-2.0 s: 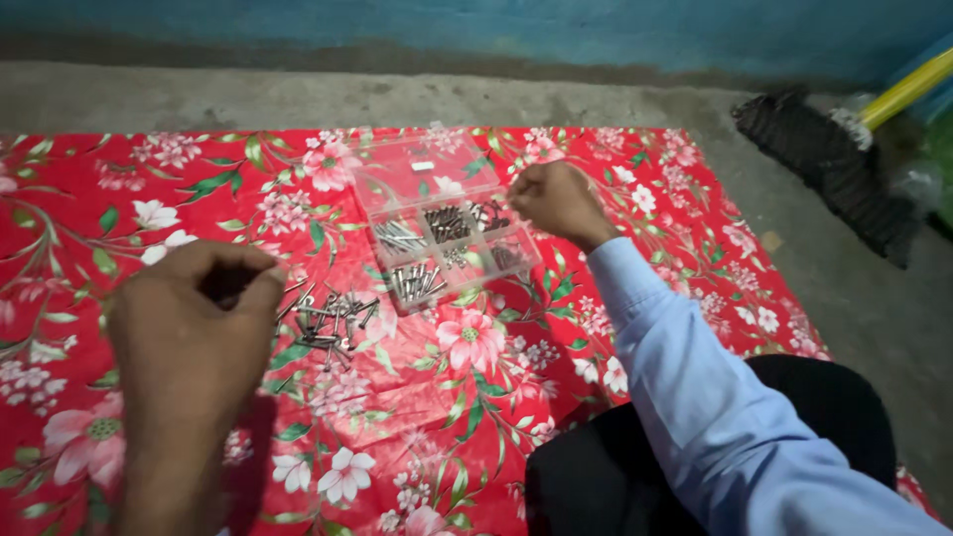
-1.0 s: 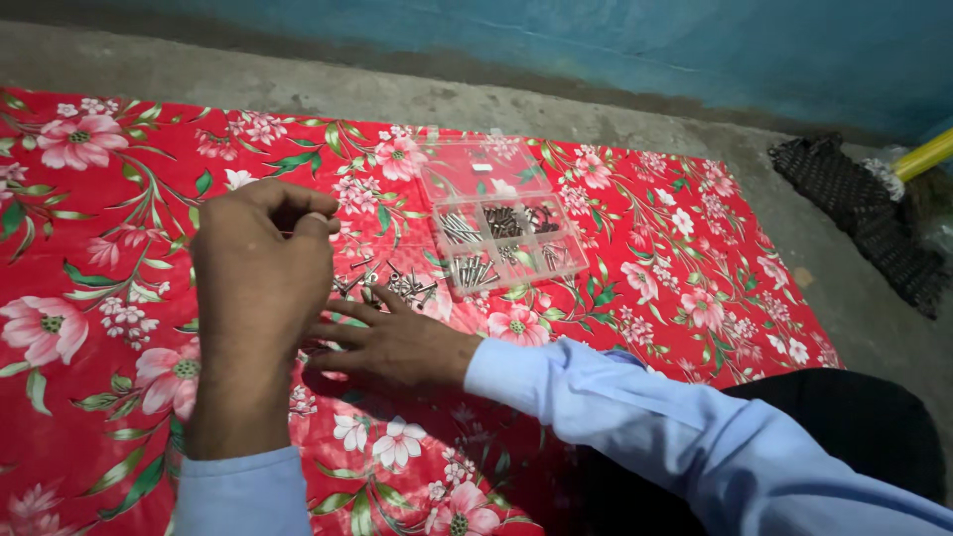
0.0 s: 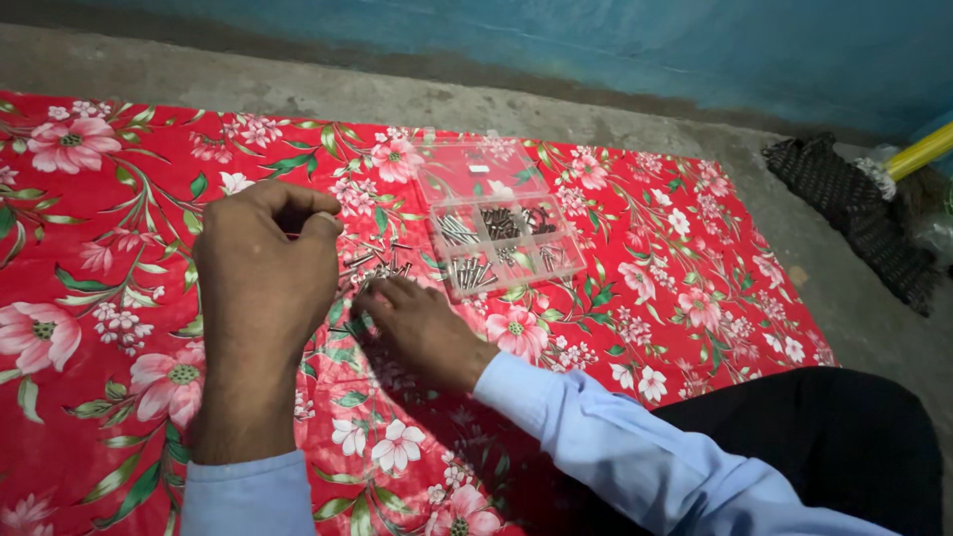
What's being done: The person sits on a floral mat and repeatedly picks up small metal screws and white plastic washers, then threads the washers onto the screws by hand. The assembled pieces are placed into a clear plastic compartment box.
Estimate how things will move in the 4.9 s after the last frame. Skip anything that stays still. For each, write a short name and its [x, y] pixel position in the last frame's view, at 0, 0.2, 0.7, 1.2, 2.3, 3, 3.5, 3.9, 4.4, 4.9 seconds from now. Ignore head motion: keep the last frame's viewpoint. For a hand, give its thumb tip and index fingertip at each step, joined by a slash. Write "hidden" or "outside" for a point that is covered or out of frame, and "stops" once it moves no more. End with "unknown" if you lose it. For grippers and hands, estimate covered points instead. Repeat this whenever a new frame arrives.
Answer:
silver flat-head screw: hidden hidden hidden hidden hidden [397, 239] [384, 232] [407, 211] [447, 198] [456, 216]
pile of loose metal screws and washers: [378, 271] [375, 275] [355, 274] [360, 276] [381, 302] [381, 302] [381, 302] [381, 302] hidden hidden
left hand: [324, 218]/[325, 210] [321, 217]/[324, 209] [316, 213]/[320, 205] [317, 213]/[323, 205] [322, 218]/[326, 212] [362, 240]/[361, 229] [382, 240]/[375, 233] [406, 223]/[398, 197] [445, 215]/[439, 180] [443, 226]/[434, 204]
right hand: [379, 339]/[357, 304] [367, 376]/[336, 343] [393, 327]/[361, 290] [328, 363]/[307, 332] [396, 260]/[401, 253] [403, 244]/[393, 233] [400, 248]/[396, 228] [413, 229]/[413, 194] [453, 217]/[453, 176] [462, 230]/[450, 205]

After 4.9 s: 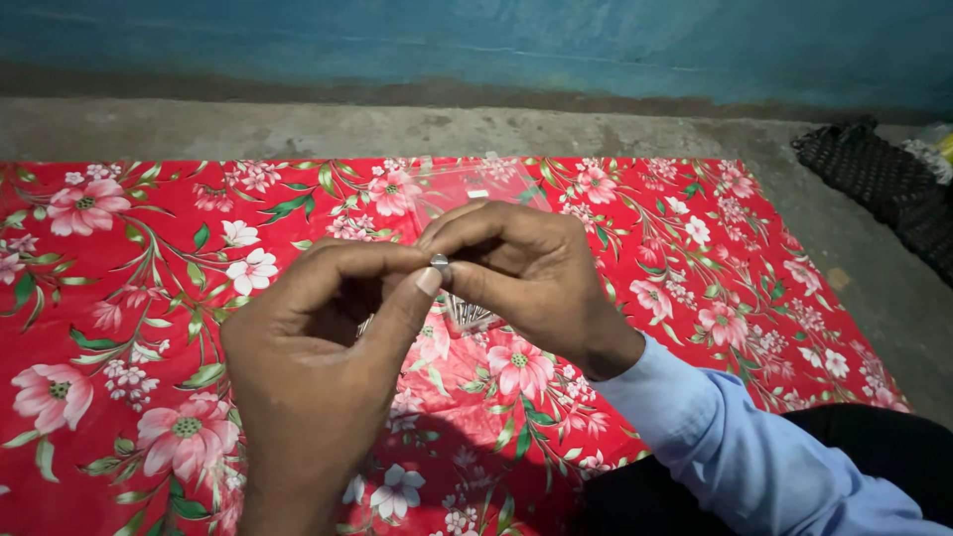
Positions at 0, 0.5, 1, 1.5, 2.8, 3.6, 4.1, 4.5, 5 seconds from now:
silver flat-head screw: [439, 264] [442, 268] [435, 272] [423, 281] [417, 280] [437, 258] [434, 257] [428, 257] [435, 254]
left hand: [424, 278]/[414, 255] [429, 282]/[423, 264] [422, 288]/[421, 280] [411, 296]/[420, 292] [422, 287]/[408, 278] [410, 283]/[404, 251] [414, 281]/[402, 251] [414, 276]/[404, 240] [452, 300]/[423, 219]
right hand: [450, 274]/[436, 251] [446, 278]/[435, 259] [446, 286]/[435, 265] [445, 285]/[432, 273] [442, 292]/[427, 272] [453, 272]/[444, 246] [457, 265]/[445, 243] [457, 263]/[447, 261] [462, 251]/[441, 275]

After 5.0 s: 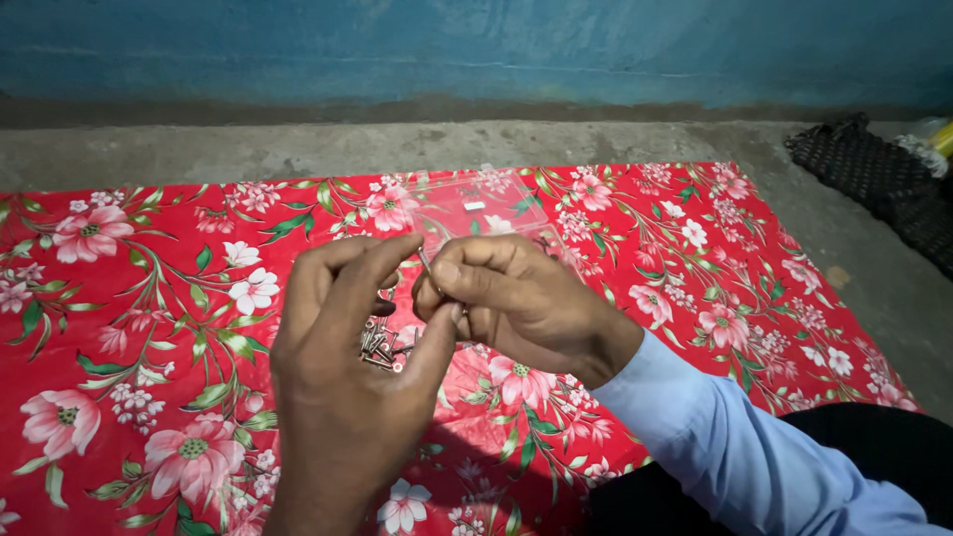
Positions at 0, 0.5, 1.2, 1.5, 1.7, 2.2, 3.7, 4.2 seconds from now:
silver flat-head screw: [427, 268] [431, 280] [430, 292] [434, 295] [435, 296] [431, 289] [434, 278] [430, 277]
left hand: [445, 313]/[412, 235] [440, 312]/[416, 250] [446, 321]/[416, 260] [448, 322]/[418, 261] [445, 322]/[416, 263] [441, 323]/[412, 249] [410, 291]/[403, 270] [412, 299]/[397, 268]
right hand: [454, 265]/[434, 288] [449, 264]/[429, 276] [445, 284]/[432, 286] [450, 283]/[427, 283] [448, 283]/[431, 283] [451, 284]/[431, 281] [442, 289]/[429, 269] [442, 287]/[423, 270]

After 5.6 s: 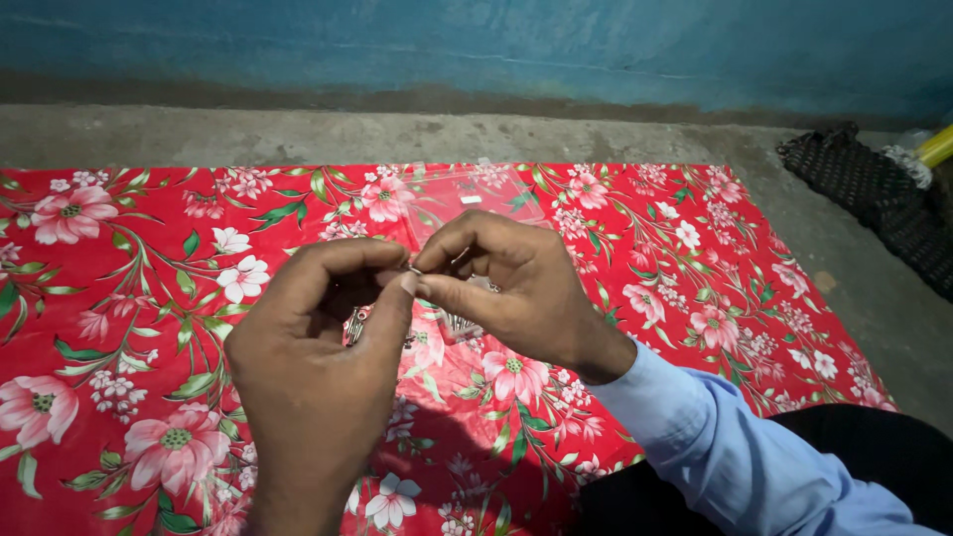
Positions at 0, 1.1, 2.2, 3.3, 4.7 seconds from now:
silver flat-head screw: [415, 271] [445, 276] [440, 273] [421, 275] [478, 260]
left hand: [407, 279]/[391, 247] [450, 316]/[427, 242] [443, 312]/[423, 244] [406, 282]/[411, 265] [460, 301]/[443, 227]
right hand: [425, 286]/[426, 269] [460, 268]/[438, 280] [452, 252]/[435, 269] [436, 288]/[426, 265] [489, 260]/[467, 243]

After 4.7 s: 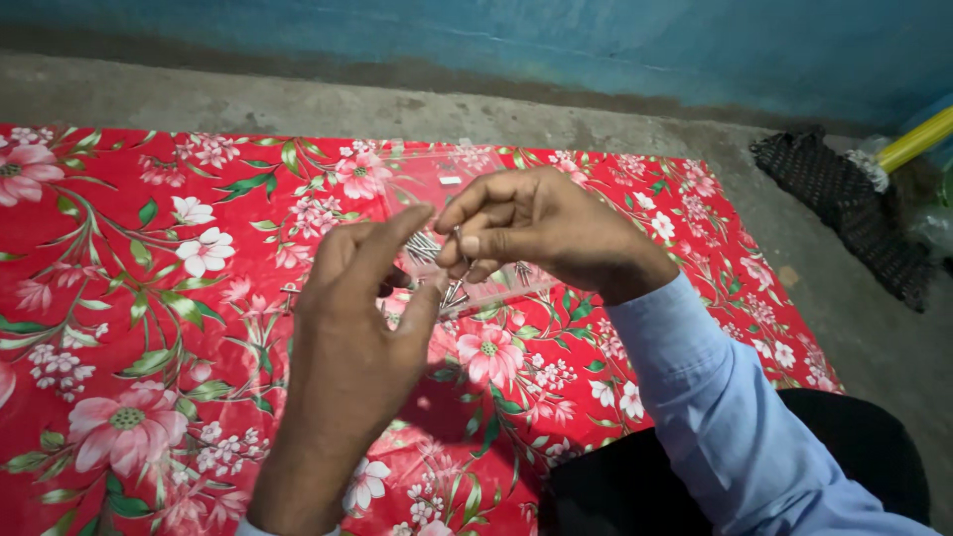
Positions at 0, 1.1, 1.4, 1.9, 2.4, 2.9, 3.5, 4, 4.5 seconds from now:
pile of loose metal screws and washers: [348, 321] [348, 321] [348, 321] [331, 311] [328, 309] [318, 333] [327, 323] [340, 318] [340, 318]
left hand: [438, 284]/[423, 207] [319, 260]/[309, 255] [286, 268]/[305, 248] [266, 268]/[288, 244] [277, 263]/[288, 245] [268, 257]/[283, 242] [271, 258]/[284, 244] [283, 262]/[289, 249] [291, 266]/[294, 251]
right hand: [469, 244]/[446, 227] [533, 208]/[532, 206] [438, 280]/[424, 272] [377, 377]/[320, 357] [364, 335]/[336, 296] [380, 385]/[348, 355] [341, 418]/[302, 395] [365, 310]/[354, 295] [357, 319]/[358, 311]

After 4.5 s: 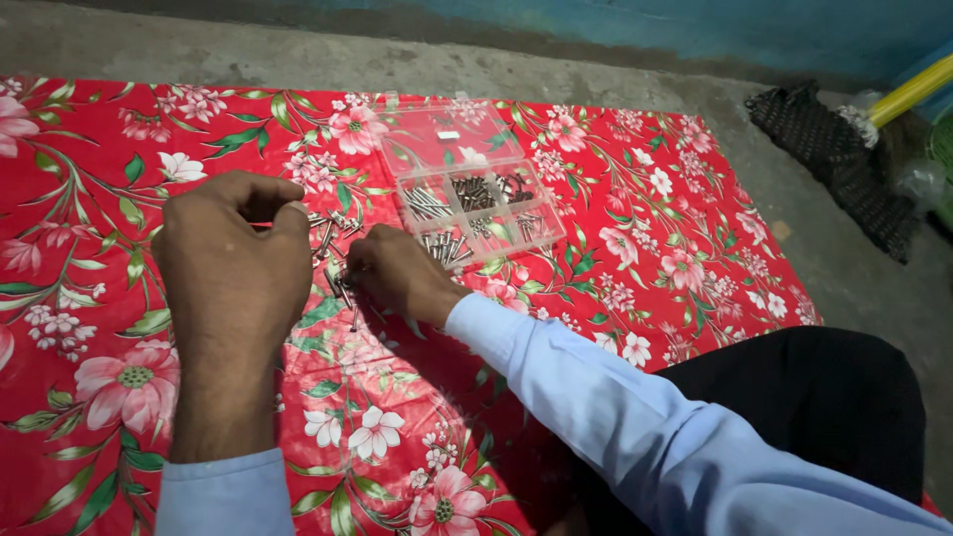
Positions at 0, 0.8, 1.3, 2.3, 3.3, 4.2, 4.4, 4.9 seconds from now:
silver flat-head screw: hidden [345, 176] [418, 163] hidden [399, 193] [402, 205] [407, 204] [416, 210]
left hand: [287, 210]/[289, 195] [337, 183]/[328, 140] [392, 177]/[390, 138] [382, 180]/[371, 155] [394, 206]/[394, 174] [390, 205]/[387, 180] [394, 208]/[391, 183] [400, 215]/[403, 196]
right hand: [354, 274]/[354, 265] [365, 187]/[348, 171] [430, 178]/[414, 152] [406, 201]/[384, 180] [413, 203]/[396, 185] [434, 197]/[409, 183] [437, 199]/[409, 186] [449, 205]/[425, 198]

